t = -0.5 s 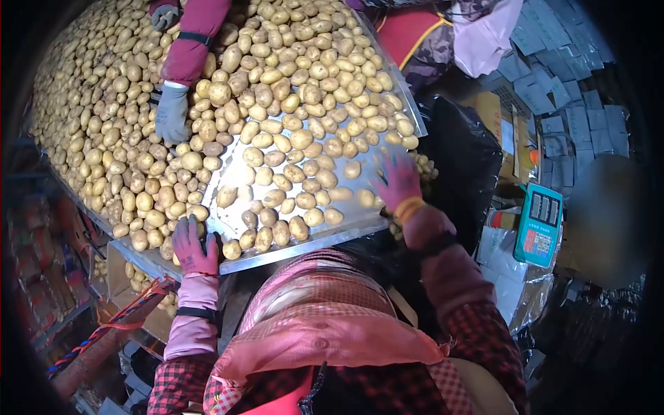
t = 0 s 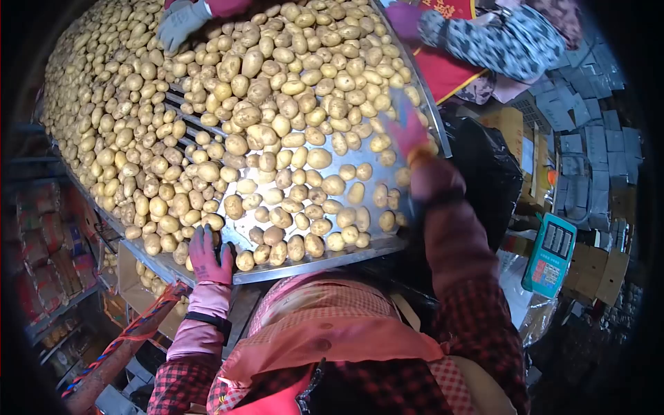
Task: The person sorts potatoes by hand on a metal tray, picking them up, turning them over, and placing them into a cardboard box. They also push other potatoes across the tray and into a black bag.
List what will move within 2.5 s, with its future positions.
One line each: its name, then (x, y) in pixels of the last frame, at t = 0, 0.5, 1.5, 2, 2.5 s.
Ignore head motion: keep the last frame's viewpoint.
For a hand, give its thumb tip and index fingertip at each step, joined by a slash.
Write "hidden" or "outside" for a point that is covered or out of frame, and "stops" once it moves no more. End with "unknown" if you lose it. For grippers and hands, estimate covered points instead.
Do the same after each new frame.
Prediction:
bunch of yellow potatoes: (386, 147) (270, 169) (245, 169) (325, 151) (323, 148)
right hand: (380, 115)/(393, 92) (260, 206)/(250, 173) (231, 187)/(232, 150) (316, 143)/(330, 120) (307, 145)/(321, 117)

